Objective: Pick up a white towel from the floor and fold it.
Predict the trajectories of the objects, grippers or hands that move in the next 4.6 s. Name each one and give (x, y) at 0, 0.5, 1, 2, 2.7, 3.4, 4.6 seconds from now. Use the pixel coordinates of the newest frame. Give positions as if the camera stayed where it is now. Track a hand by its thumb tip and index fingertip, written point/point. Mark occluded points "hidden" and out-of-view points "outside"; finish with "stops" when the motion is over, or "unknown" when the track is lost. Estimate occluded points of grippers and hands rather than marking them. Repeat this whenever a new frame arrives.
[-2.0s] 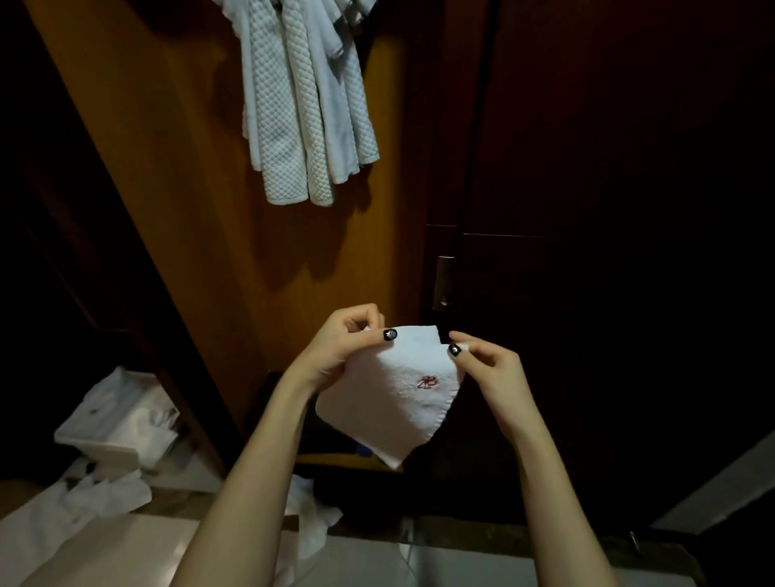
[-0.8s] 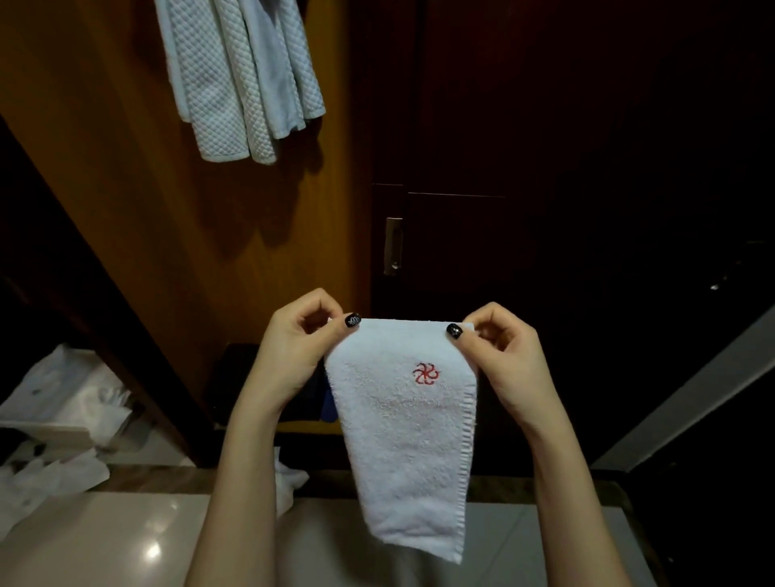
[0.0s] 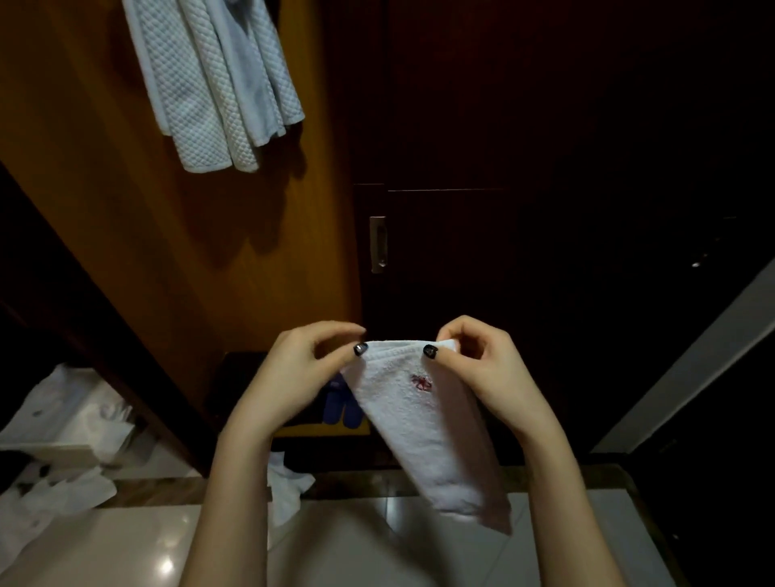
small white towel with red flower logo: (434, 430) (442, 415) (404, 406) (420, 403) (421, 330) (428, 325) (401, 263)
left hand: (358, 344)/(367, 326) (418, 349)/(424, 346) (400, 326)/(376, 333) (393, 308)/(380, 300) (420, 267)/(438, 242) (418, 270)/(428, 246) (366, 202)/(366, 169)
right hand: (427, 349)/(436, 353) (454, 339)/(462, 339) (425, 317)/(424, 312) (420, 305)/(433, 315) (442, 299)/(439, 296) (447, 269)/(446, 287) (438, 327)/(451, 335)

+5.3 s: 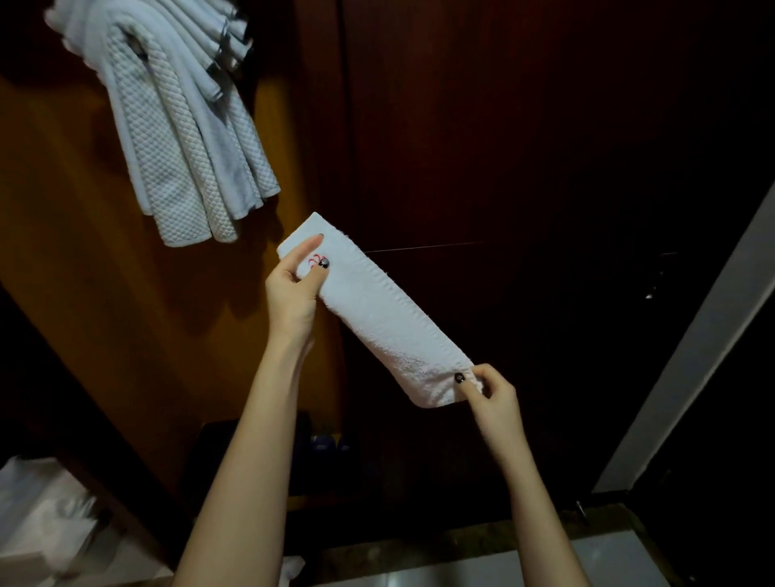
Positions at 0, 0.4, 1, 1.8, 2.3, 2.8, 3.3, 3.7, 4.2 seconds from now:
small white towel with red flower logo: (379, 315) (387, 339) (375, 335) (339, 335) (323, 317) (225, 207) (116, 33) outside outside
left hand: (325, 267)/(321, 237) (313, 298)/(304, 273) (316, 278)/(309, 248) (275, 283)/(267, 255) (255, 293)/(244, 266) (141, 205)/(135, 187) (12, 43)/outside outside outside
right hand: (457, 378)/(458, 387) (484, 368)/(480, 380) (451, 396)/(450, 407) (421, 396)/(438, 410) (430, 339)/(409, 325) (319, 220)/(302, 212) (209, 39)/(190, 11) outside outside

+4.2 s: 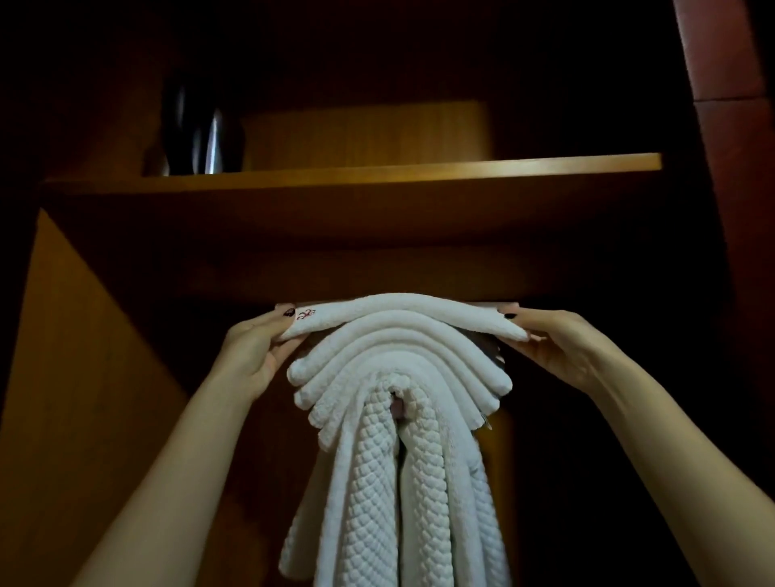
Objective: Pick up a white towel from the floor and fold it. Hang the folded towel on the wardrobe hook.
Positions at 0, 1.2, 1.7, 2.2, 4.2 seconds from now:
small white towel with red flower logo: (400, 303) (382, 305) (386, 304) hidden hidden
left hand: (293, 320)/(294, 310) (348, 308)/(367, 300) (338, 371)/(337, 339) outside outside
right hand: (505, 326)/(493, 320) (407, 309)/(399, 291) (428, 357)/(425, 317) outside outside

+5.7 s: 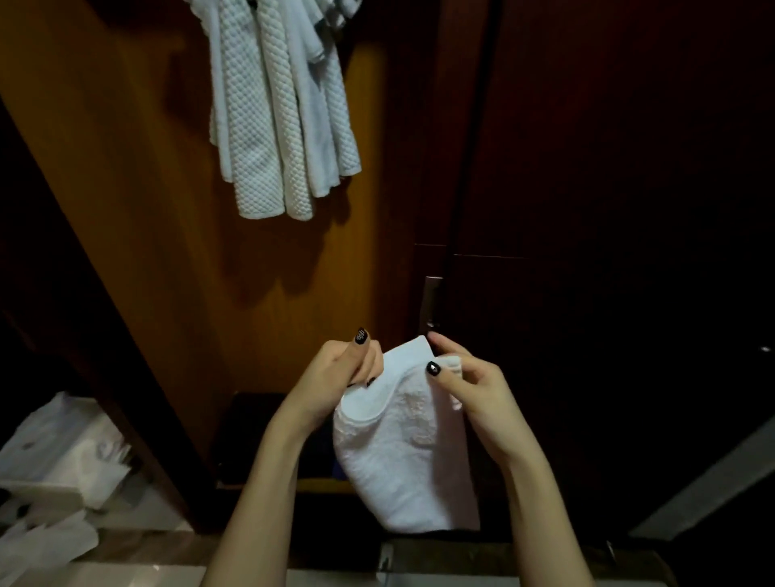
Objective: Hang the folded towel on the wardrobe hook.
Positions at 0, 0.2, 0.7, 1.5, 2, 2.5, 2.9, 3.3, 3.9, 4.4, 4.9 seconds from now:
small plain white towel: (409, 442) (459, 513) (468, 536) (462, 583) outside (502, 554) (512, 562) outside outside outside outside
left hand: (374, 326)/(355, 382) (433, 364)/(402, 424) (415, 398)/(379, 410) (392, 424)/(395, 386) (434, 442)/(401, 439) (444, 436)/(425, 437) (441, 418)/(420, 425) (435, 392)/(408, 415) (472, 372)/(447, 386) (469, 396)/(460, 392) (469, 387)/(490, 354)
right hand: (427, 370)/(416, 367) (449, 390)/(445, 398) (481, 397)/(492, 408) (439, 421)/(429, 415) (458, 423)/(460, 425) (453, 417)/(447, 417) (450, 402)/(454, 413) (454, 392)/(456, 400) (492, 389)/(473, 392) (489, 382)/(459, 385) (486, 387)/(487, 427)

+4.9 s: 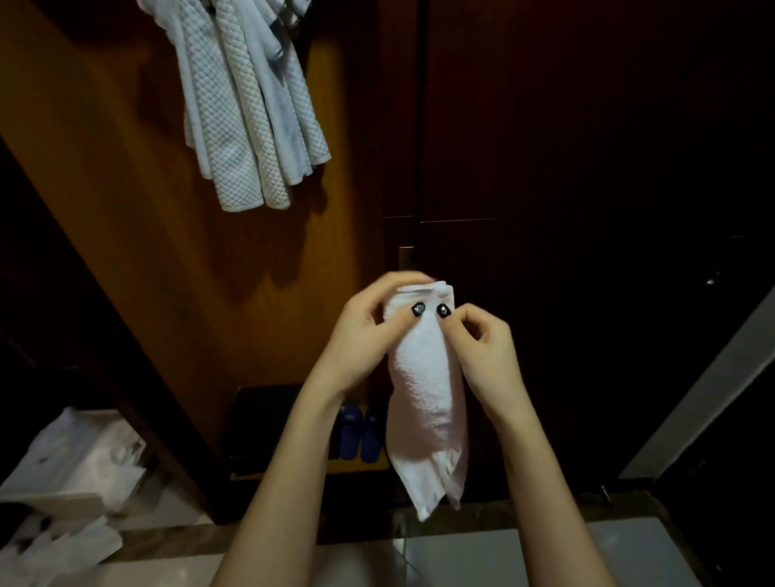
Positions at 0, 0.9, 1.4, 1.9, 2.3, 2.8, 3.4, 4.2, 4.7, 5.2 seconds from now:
small plain white towel: (426, 397) (412, 310) (446, 285) (461, 285) (460, 273) (457, 261) (441, 303) (441, 369) (449, 351) (450, 357)
left hand: (422, 306)/(433, 275) (360, 245)/(383, 230) (377, 216)/(378, 196) (402, 210)/(392, 184) (425, 181)/(421, 147) (403, 172)/(402, 136) (455, 215)/(462, 177) (456, 265)/(448, 259) (457, 275)/(432, 272) (456, 274)/(428, 265)
right hand: (439, 309)/(443, 342) (462, 373)/(455, 369) (526, 350)/(522, 345) (526, 352)/(510, 348) (512, 364)/(494, 355) (527, 336)/(531, 351) (473, 318)/(469, 302) (467, 274)/(464, 263) (480, 271)/(464, 260) (469, 263)/(455, 268)

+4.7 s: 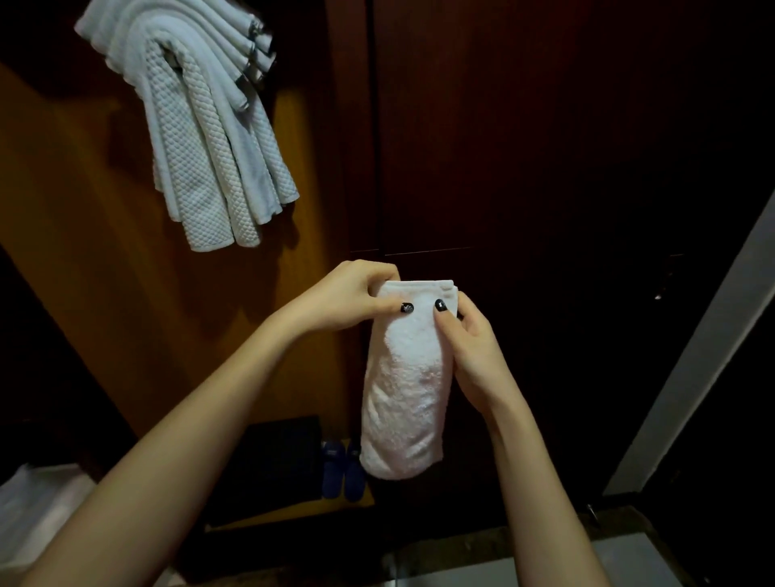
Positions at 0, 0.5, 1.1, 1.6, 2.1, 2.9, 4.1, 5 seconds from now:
small plain white towel: (408, 379) (406, 385) (413, 365) (410, 319) (419, 337) (395, 294) (323, 254) outside
left hand: (411, 306)/(388, 304) (406, 307)/(379, 300) (398, 296)/(410, 276) (406, 263)/(419, 235) (415, 262)/(416, 238) (393, 232)/(374, 201) (250, 234)/(252, 221) outside
right hand: (432, 302)/(418, 292) (419, 296)/(407, 301) (437, 268)/(421, 283) (416, 294)/(411, 293) (410, 302)/(406, 289) (409, 329)/(402, 347) (411, 270)/(399, 255) outside

